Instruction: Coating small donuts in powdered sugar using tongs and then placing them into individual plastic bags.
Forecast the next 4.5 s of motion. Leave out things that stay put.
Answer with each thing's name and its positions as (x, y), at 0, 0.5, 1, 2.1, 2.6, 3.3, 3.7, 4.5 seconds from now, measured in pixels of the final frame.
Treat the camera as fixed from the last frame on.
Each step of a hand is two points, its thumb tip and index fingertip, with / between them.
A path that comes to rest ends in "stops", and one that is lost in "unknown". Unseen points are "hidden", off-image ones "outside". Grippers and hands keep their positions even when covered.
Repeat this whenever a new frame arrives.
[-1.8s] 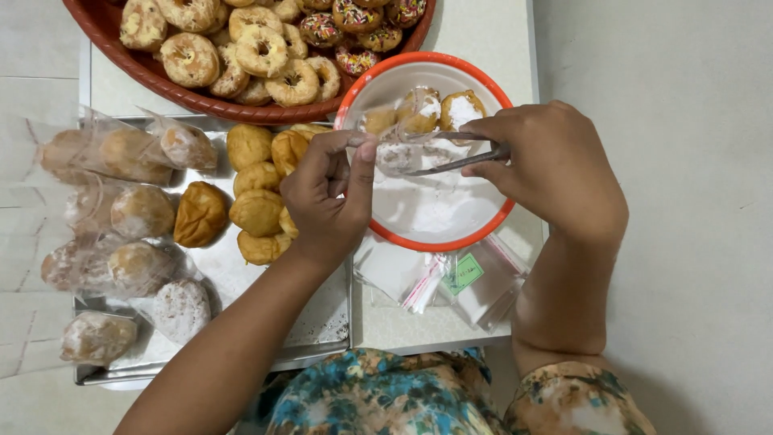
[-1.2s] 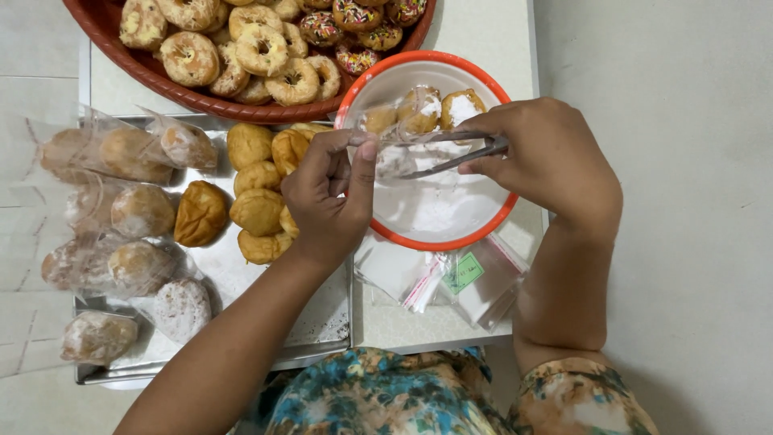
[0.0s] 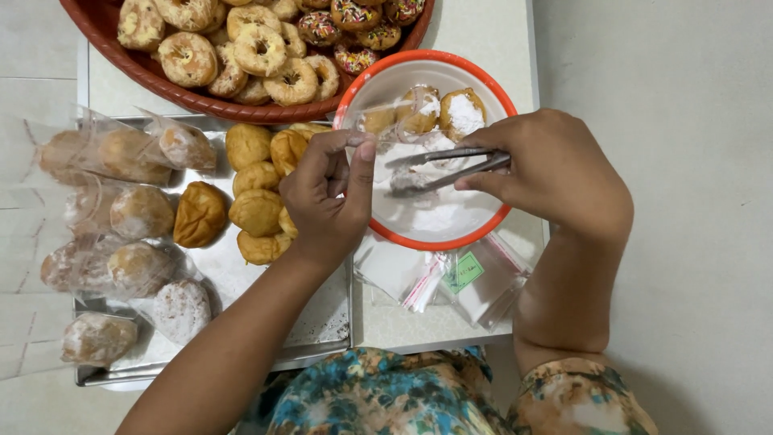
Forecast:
metal tongs: (452, 168) (459, 176) (450, 157) (451, 157) (473, 155) (450, 166) (481, 148) (447, 158)
powdered sugar coated donut: (409, 181) (411, 194) (402, 173) (386, 178) (384, 185) (398, 180) (397, 178) (392, 174)
right hand: (461, 186)/(457, 150) (478, 197)/(465, 157) (462, 176)/(447, 130) (465, 177)/(449, 129) (491, 175)/(475, 131) (464, 190)/(451, 144) (500, 162)/(486, 136) (464, 175)/(451, 142)

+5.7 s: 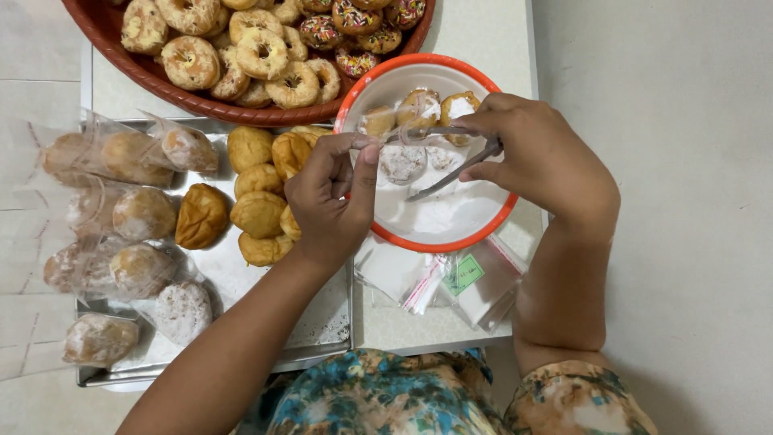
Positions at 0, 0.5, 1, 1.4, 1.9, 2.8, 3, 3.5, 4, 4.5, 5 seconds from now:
metal tongs: (454, 153) (435, 154) (453, 141) (467, 147) (463, 152) (521, 109) (542, 99) (541, 102) (490, 123) (506, 117) (609, 111)
small clear plastic bag: (397, 121) (396, 121) (394, 121) (394, 118) (394, 116) (389, 116) (392, 115) (381, 110) (376, 108) (382, 106) (395, 111)
powdered sugar coated donut: (402, 162) (402, 162) (399, 162) (404, 164) (402, 166) (431, 104) (485, 75) (452, 81) (421, 98) (424, 102) (501, 91)
left hand: (371, 150)/(371, 148) (372, 150)/(370, 148) (367, 148)/(366, 145) (368, 144)/(362, 141) (365, 142)/(362, 139) (363, 142)/(359, 138) (363, 142)/(359, 139) (350, 139)/(352, 140) (348, 136)/(347, 131) (358, 133)/(357, 124) (365, 128)/(365, 115)
right hand: (464, 179)/(450, 127) (428, 181)/(416, 133) (452, 162)/(445, 126) (462, 170)/(467, 135) (455, 170)/(464, 140) (549, 101)/(545, 93) (589, 92)/(561, 94) (570, 104)/(577, 91) (478, 142)/(506, 121) (496, 134)/(525, 108) (653, 132)/(664, 104)

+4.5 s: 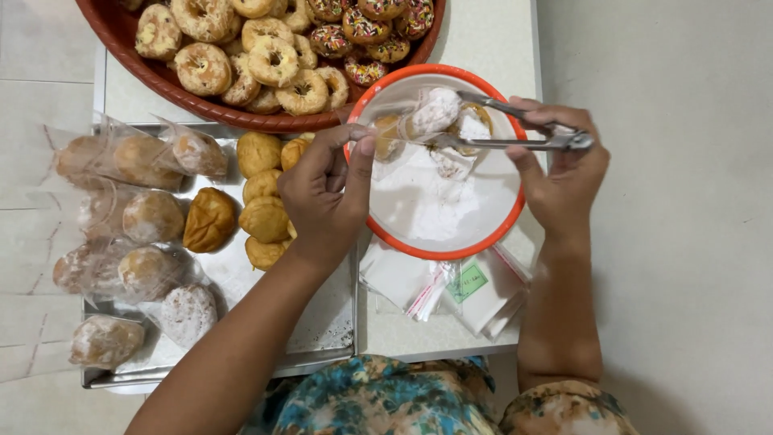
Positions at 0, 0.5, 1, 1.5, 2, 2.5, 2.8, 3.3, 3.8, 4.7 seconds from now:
metal tongs: (513, 128) (615, 124) (593, 135) (583, 132) (572, 142) (573, 141) (563, 144) (559, 145) (566, 147) (548, 169)
small clear plastic bag: (393, 116) (405, 121) (407, 129) (409, 132) (406, 133) (406, 131) (405, 133) (404, 133) (411, 136) (416, 173)
powdered sugar coated donut: (434, 112) (508, 103) (476, 121) (470, 116) (457, 132) (457, 130) (447, 137) (444, 138) (452, 141) (440, 180)
left hand: (368, 141)/(367, 133) (374, 137)/(374, 124) (381, 140)/(379, 127) (386, 145)/(383, 131) (388, 145)/(384, 134) (387, 149)/(385, 135) (387, 148)/(385, 136) (387, 150)/(385, 137) (411, 154)/(387, 105) (410, 157)/(401, 164)
right hand: (503, 145)/(532, 119) (658, 146)/(669, 119) (628, 157)/(640, 129) (617, 151)/(628, 129) (602, 165)/(618, 137) (600, 168)/(618, 140) (590, 172)/(607, 145) (585, 171)/(602, 147) (592, 171)/(612, 148) (571, 186)/(593, 165)

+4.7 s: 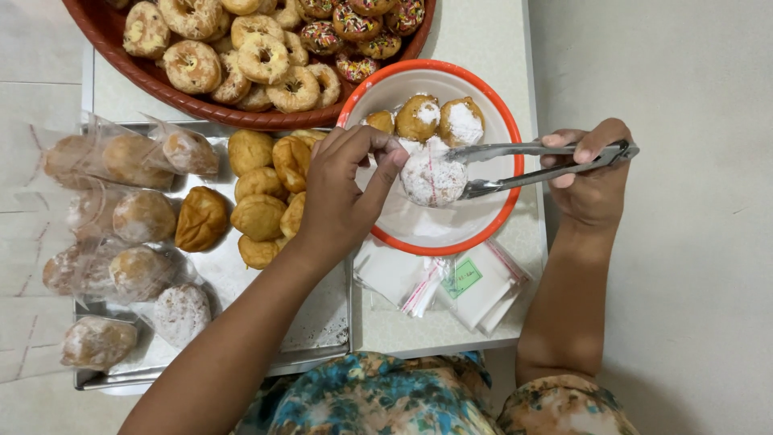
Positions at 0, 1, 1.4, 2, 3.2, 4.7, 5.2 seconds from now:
metal tongs: (540, 163) (540, 159) (538, 151) (528, 145) (461, 185) stops
small clear plastic bag: (408, 169) (411, 165) (408, 161) (389, 136) (421, 143) (432, 169) (434, 176)
powdered sugar coated donut: (434, 176) (432, 170) (434, 162) (406, 133) (422, 136) (432, 166) (434, 176)
left hand: (401, 153)/(393, 160) (415, 142)/(419, 142) (426, 176)/(421, 137) (416, 159)/(390, 122) (434, 151)/(396, 97) (419, 147)/(409, 149) (413, 145)/(402, 151)
right hand: (564, 180)/(585, 158) (560, 167)/(581, 152) (556, 162)/(576, 146) (543, 160)/(561, 132) (471, 157)/(477, 124) (465, 145)/(473, 145) (469, 143)/(478, 143)

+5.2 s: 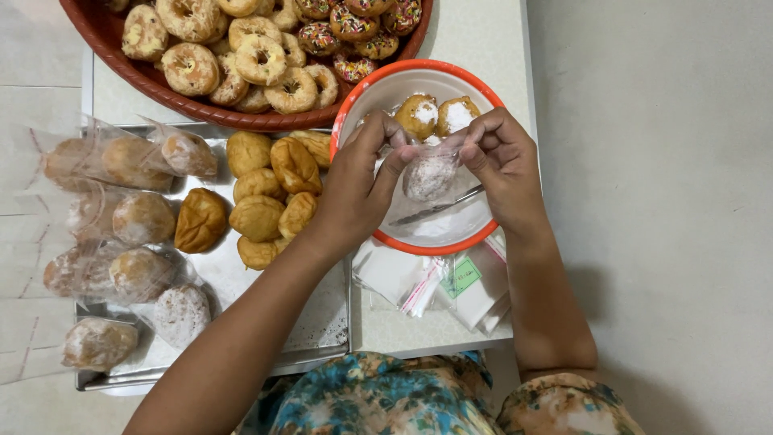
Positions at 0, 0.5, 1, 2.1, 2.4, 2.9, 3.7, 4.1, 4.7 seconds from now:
small clear plastic bag: (430, 175) (434, 185) (444, 162) (437, 177) (437, 180) (432, 173) (435, 155) (439, 167) (437, 159)
powdered sugar coated donut: (430, 175) (434, 190) (443, 165) (426, 182) (426, 185) (425, 177) (432, 163) (434, 174) (433, 167)
left hand: (409, 144)/(398, 151) (414, 148)/(402, 152) (451, 192)/(419, 138) (441, 197)/(410, 183) (440, 202)/(412, 182) (438, 198)/(418, 178) (424, 177)/(413, 164) (432, 184)/(417, 170) (424, 175)/(414, 165)
right hand: (465, 142)/(474, 141) (464, 140)/(472, 141) (498, 132)/(502, 133) (511, 126)/(495, 132) (436, 161)/(449, 158) (446, 169)/(457, 163) (496, 131)/(495, 110) (515, 130)/(493, 135) (481, 145)/(472, 120)

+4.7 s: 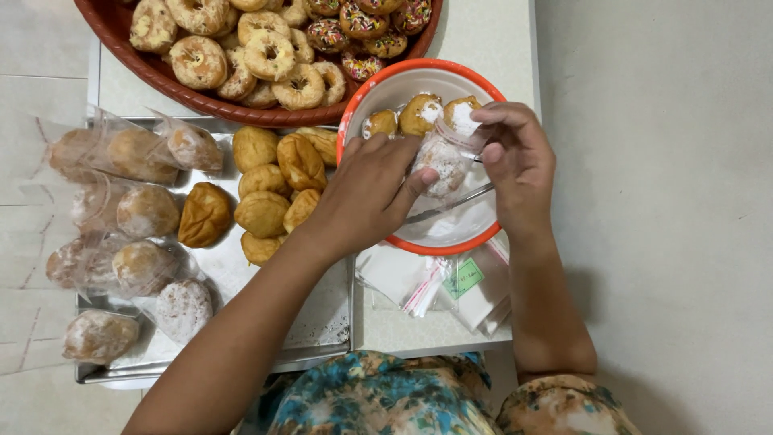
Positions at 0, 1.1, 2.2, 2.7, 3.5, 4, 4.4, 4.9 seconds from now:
metal tongs: (463, 181) (463, 181) (463, 181) (463, 181) (463, 181) (453, 187) (444, 190) (444, 236)
small clear plastic bag: (446, 158) (444, 155) (448, 190) (438, 155) (155, 110) (67, 204) stops
powdered sugar coated donut: (441, 167) (441, 162) (437, 195) (425, 163) (164, 113) (82, 207) stops
left hand: (432, 174)/(422, 164) (414, 151)/(410, 151) (449, 211)/(418, 201) (445, 182)/(420, 150) (181, 121)/(142, 116) (96, 208)/(54, 237) (101, 200)/(61, 237) (100, 204)/(58, 242)
right hand: (491, 145)/(482, 121) (482, 139)/(485, 144) (442, 167)/(444, 150) (469, 128)/(476, 114) (467, 139)/(466, 135) (461, 216)/(477, 155) (445, 221)/(448, 152) (468, 234)/(454, 225)

